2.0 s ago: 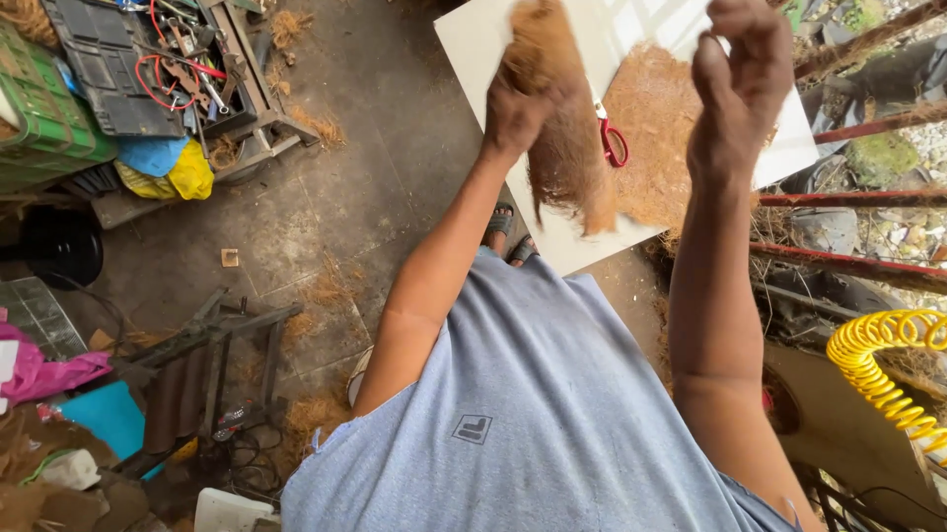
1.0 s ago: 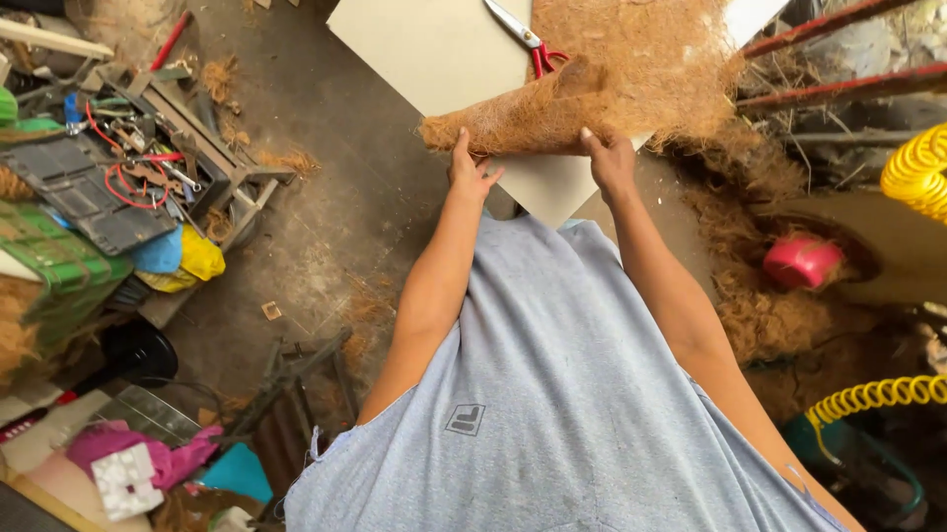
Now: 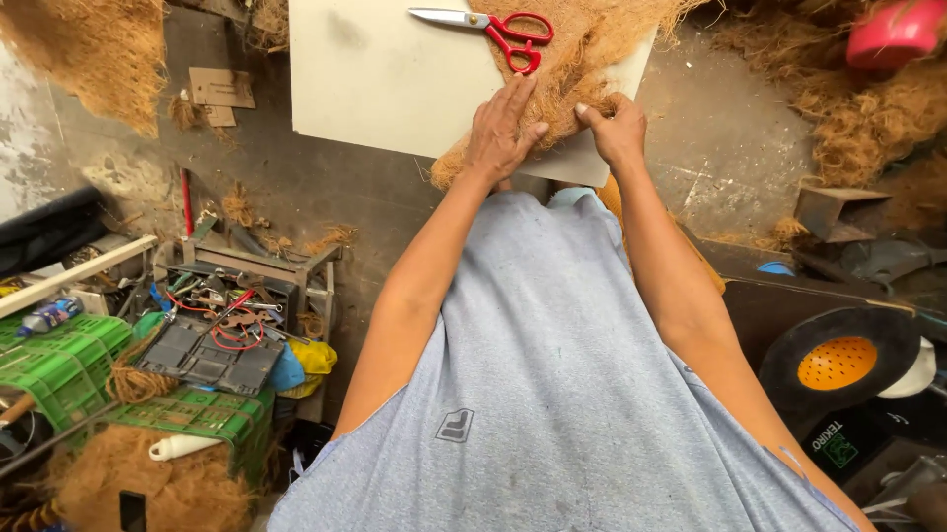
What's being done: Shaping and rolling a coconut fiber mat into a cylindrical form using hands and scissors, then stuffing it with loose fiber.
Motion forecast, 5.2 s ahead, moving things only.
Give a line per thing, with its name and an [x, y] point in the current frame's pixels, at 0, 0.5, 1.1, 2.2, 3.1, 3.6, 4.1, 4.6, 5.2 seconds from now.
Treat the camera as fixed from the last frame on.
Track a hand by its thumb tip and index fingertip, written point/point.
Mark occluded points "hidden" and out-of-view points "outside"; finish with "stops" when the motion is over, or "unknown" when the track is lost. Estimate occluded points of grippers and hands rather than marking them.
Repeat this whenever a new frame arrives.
rolled coconut fiber mat: [545, 112] [549, 104] [545, 130] [468, 77] [449, 88] [436, 86] stops
left hand: [545, 125]/[533, 77] [553, 123]/[523, 66] [530, 158]/[501, 105] [468, 107]/[445, 55] [456, 134]/[400, 70] [480, 153]/[403, 87] [678, 377]/[723, 334] [589, 328]/[583, 311] [539, 316]/[544, 294]
right hand: [580, 107]/[591, 101] [589, 106]/[618, 73] [568, 132]/[584, 130] [498, 62]/[500, 24] [557, 175]/[575, 154] [599, 223]/[622, 206] [656, 269]/[643, 248] [662, 461]/[658, 414] [579, 495]/[586, 492]

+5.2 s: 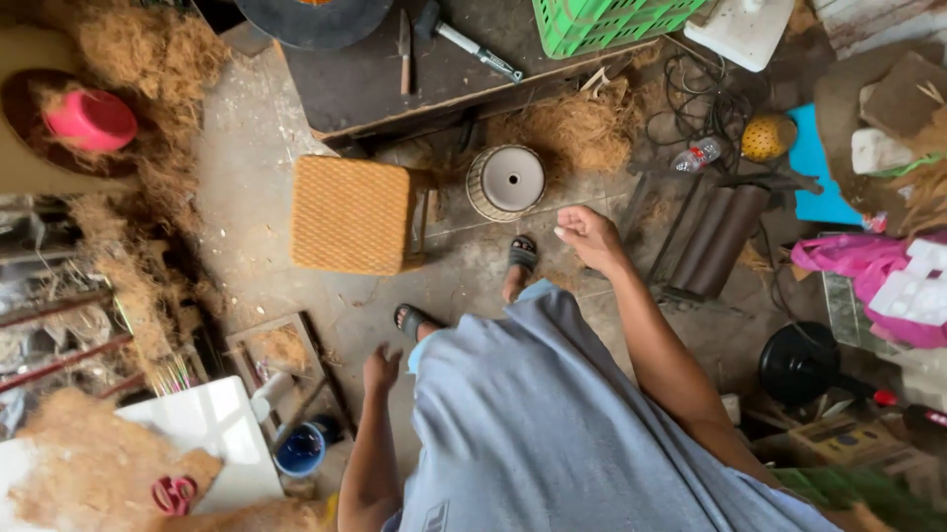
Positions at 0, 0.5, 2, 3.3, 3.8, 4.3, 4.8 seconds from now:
clump of loose coconut fiber: hidden hidden outside outside outside outside [532, 144]
left hand: [400, 344]/[387, 339] [491, 275]/[476, 275] outside outside outside outside [522, 205]/[524, 199]
right hand: [557, 232]/[559, 213] [625, 169]/[616, 157] outside outside outside outside [505, 53]/[518, 81]

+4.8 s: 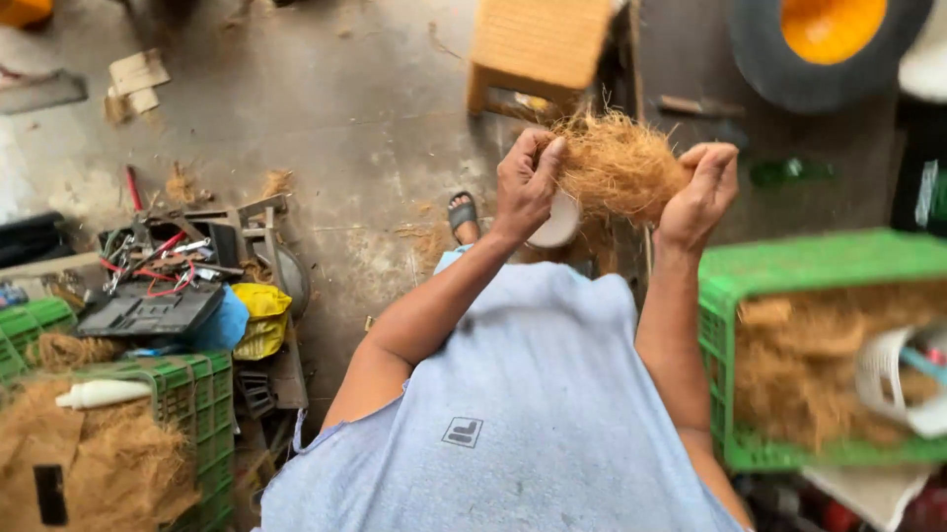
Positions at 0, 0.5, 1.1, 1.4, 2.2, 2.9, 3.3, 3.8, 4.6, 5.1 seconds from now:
clump of loose coconut fiber: [618, 167] [397, 53] outside outside outside outside outside outside outside outside
left hand: [557, 140]/[562, 147] [392, 62]/[358, 30] outside outside outside outside outside outside outside outside
right hand: [726, 147]/[687, 167] outside/[444, 29] outside outside outside outside outside outside outside outside

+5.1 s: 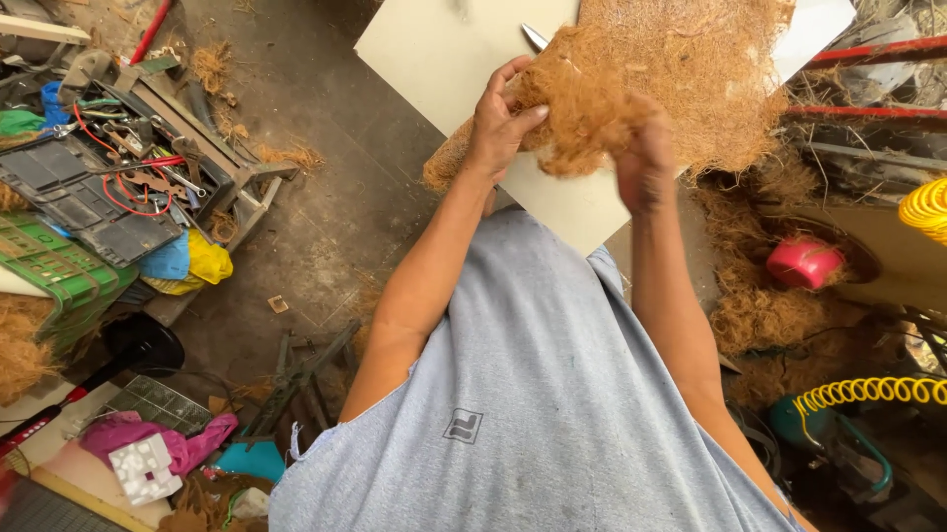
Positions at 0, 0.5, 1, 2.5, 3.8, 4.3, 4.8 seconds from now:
clump of loose coconut fiber: [577, 103] [566, 119] [565, 101] [587, 101] [600, 119] stops
left hand: [549, 109]/[528, 62] [535, 102]/[507, 54] [529, 73]/[529, 85] [569, 104]/[567, 54] [575, 104]/[557, 96] [571, 98]/[552, 95] [585, 140]/[566, 62]
right hand: [617, 117]/[622, 125] [595, 97]/[613, 116] [607, 77]/[605, 102] [571, 136]/[596, 92] [602, 144]/[635, 122] [601, 165]/[626, 139] [600, 164]/[628, 122]

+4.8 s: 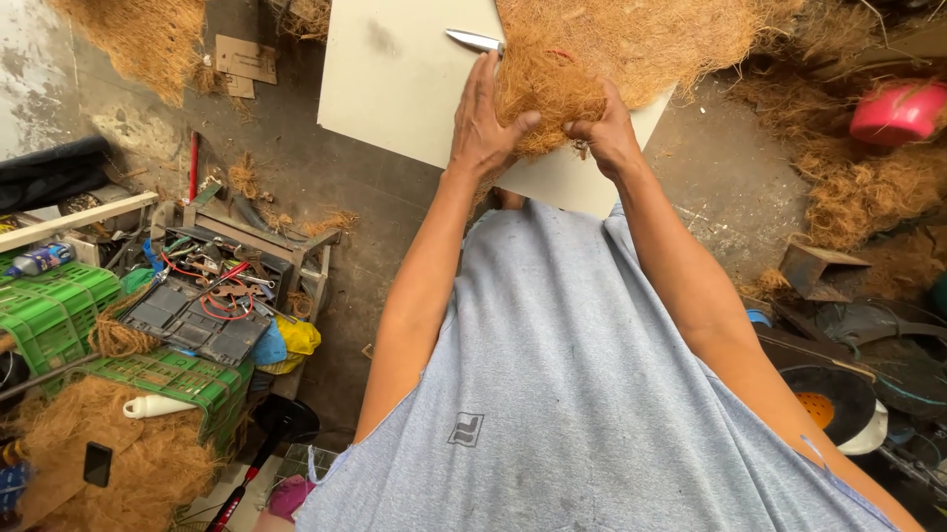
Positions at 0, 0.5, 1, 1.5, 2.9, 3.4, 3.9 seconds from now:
left hand: [536, 117]/[491, 51] [514, 101]/[471, 55] [545, 97]/[544, 49] [553, 116]/[543, 51] [472, 120]/[445, 100] [544, 169]/[540, 167] [557, 111]/[542, 118]
right hand: [568, 129]/[580, 76] [577, 120]/[589, 92] [587, 107]/[606, 62] [550, 89]/[555, 60] [538, 83]/[537, 81] [548, 83]/[549, 81] [545, 73]/[540, 68]

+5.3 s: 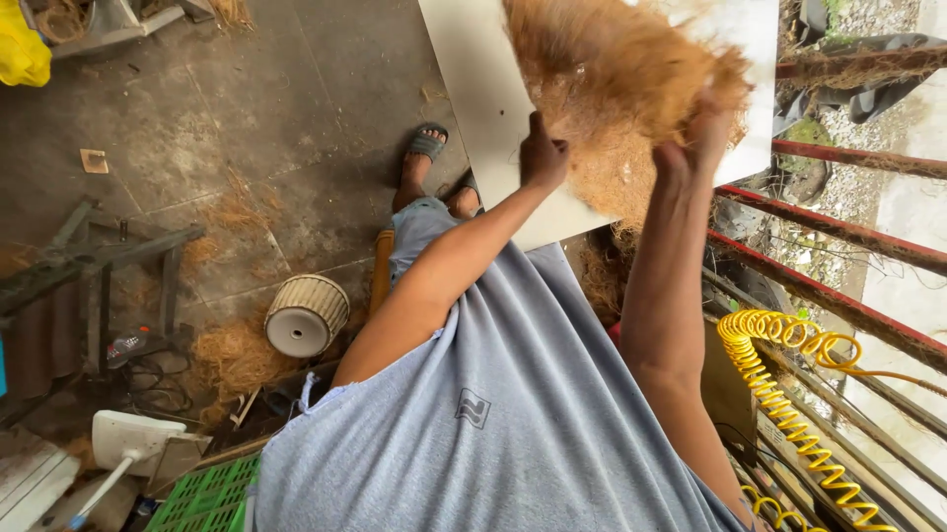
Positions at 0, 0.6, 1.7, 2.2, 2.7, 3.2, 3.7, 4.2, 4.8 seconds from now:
rolled coconut fiber mat: [599, 66] [559, 72] [569, 86] [768, 101] [534, 84] [510, 81] stops
clump of loose coconut fiber: [684, 92] [616, 131] [595, 163] [660, 109] [457, 156] [454, 141] [454, 143] [448, 142] [446, 138]
left hand: [558, 143]/[542, 111] [559, 168]/[535, 149] [557, 154]/[547, 125] [648, 93]/[676, 42] [449, 151]/[440, 127] [443, 131]/[433, 118] [446, 143]/[433, 137] [444, 138]/[435, 135] [428, 118]/[431, 125]
right hand: [734, 57]/[690, 61] [641, 146]/[657, 148] [660, 142]/[650, 153] [762, 146]/[896, 101] [535, 186]/[558, 156] [482, 152]/[498, 154] [468, 144]/[486, 152] [449, 128]/[480, 145] [462, 133]/[496, 140]

